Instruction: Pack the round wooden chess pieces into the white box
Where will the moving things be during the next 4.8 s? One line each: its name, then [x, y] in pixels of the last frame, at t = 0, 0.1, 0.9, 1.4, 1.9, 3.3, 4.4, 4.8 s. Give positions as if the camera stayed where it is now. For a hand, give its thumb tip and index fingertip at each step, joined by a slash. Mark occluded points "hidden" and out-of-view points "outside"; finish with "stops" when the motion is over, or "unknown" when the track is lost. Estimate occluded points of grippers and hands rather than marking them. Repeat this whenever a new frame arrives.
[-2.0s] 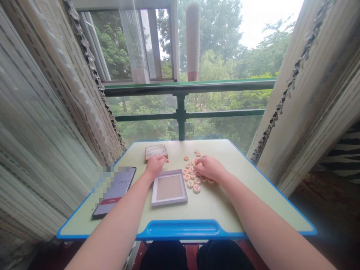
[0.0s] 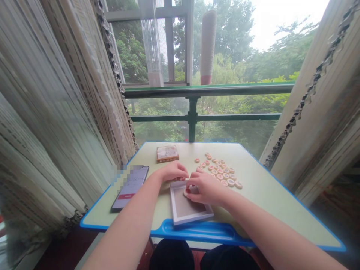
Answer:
round wooden chess piece: [186, 194] [186, 192] [181, 192] [177, 192] stops
left hand: [188, 176]/[188, 179] [187, 179]/[189, 180] [183, 185]/[192, 180] [183, 186]/[192, 181] [181, 173]/[188, 169] [181, 168]/[184, 166] [181, 166]/[183, 165] [182, 169]/[182, 171]
right hand: [188, 193]/[188, 191] [187, 192]/[187, 192] [190, 193]/[182, 193] [189, 194]/[178, 195] [191, 192]/[188, 191] [208, 164]/[203, 164] [203, 164]/[200, 164] [204, 164]/[201, 164]

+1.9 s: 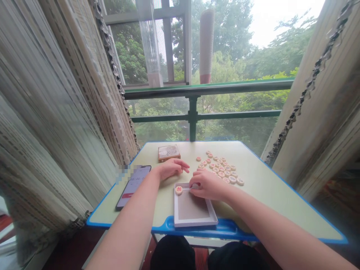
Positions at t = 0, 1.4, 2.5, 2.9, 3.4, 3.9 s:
left hand: [182, 172]/[189, 168] [182, 167]/[185, 165] [183, 165]/[185, 164] [183, 168]/[183, 170] [189, 184]/[188, 184] [194, 184]/[191, 185]
right hand: [193, 190]/[189, 189] [209, 162]/[204, 162] [204, 163]/[201, 163] [205, 163]/[202, 162] [205, 161]/[204, 161] [207, 156]/[205, 156]

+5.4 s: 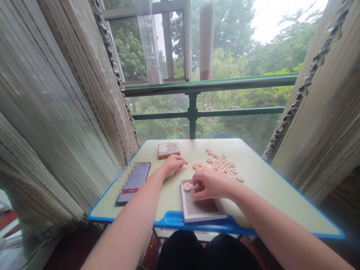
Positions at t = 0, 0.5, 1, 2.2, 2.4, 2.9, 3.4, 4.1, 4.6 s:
round wooden chess piece: [196, 188] [196, 187] [195, 188] [193, 192] [193, 191] [189, 184] [186, 186] stops
left hand: [189, 162]/[189, 164] [188, 183]/[194, 179] [181, 185]/[194, 177] [181, 187]/[196, 173] stops
right hand: [195, 196]/[198, 190] [200, 192]/[194, 188] [198, 192]/[187, 189] [189, 185]/[189, 188] [193, 189]/[194, 188] [191, 189]/[190, 186] [189, 189]/[185, 187] stops

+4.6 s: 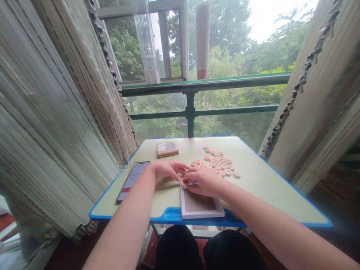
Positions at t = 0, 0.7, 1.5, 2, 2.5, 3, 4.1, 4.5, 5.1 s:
left hand: [182, 183]/[194, 171] [182, 182]/[194, 170] [187, 163]/[187, 160] stops
right hand: [188, 186]/[184, 184] [209, 153]/[207, 156] [207, 158]/[206, 158] [199, 165]/[200, 163] [196, 188]/[199, 179] [201, 163]/[203, 163] [205, 163]/[201, 163] [223, 154]/[220, 154] [223, 157]/[218, 157]

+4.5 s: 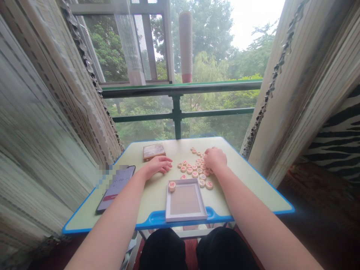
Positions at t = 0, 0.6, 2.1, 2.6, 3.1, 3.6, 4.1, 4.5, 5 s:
round wooden chess piece: hidden hidden hidden [184, 165] [182, 188] [180, 196] [170, 197] stops
left hand: [172, 164]/[172, 163] [172, 164]/[172, 163] [173, 168]/[174, 168] [171, 181]/[173, 180] [168, 179]/[169, 180] stops
right hand: [208, 155]/[205, 155] [207, 158]/[203, 157] [194, 156]/[191, 154] [184, 168]/[183, 164] [182, 191]/[182, 185] [183, 197]/[182, 192] [170, 200]/[175, 193] [168, 200]/[175, 194] [167, 191]/[166, 190]

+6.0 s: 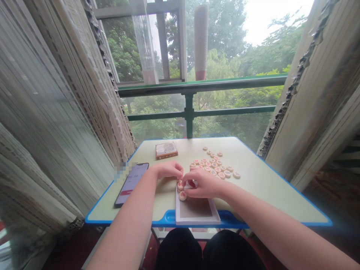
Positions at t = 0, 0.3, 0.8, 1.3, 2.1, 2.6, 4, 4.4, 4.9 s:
right hand: [185, 193]/[183, 188] [187, 199]/[193, 193] [184, 199]/[186, 192] [182, 199]/[183, 196] [183, 191]/[181, 188] [184, 188]/[179, 189] [183, 197]/[188, 191] [183, 197]/[182, 191] [195, 164]/[196, 165]

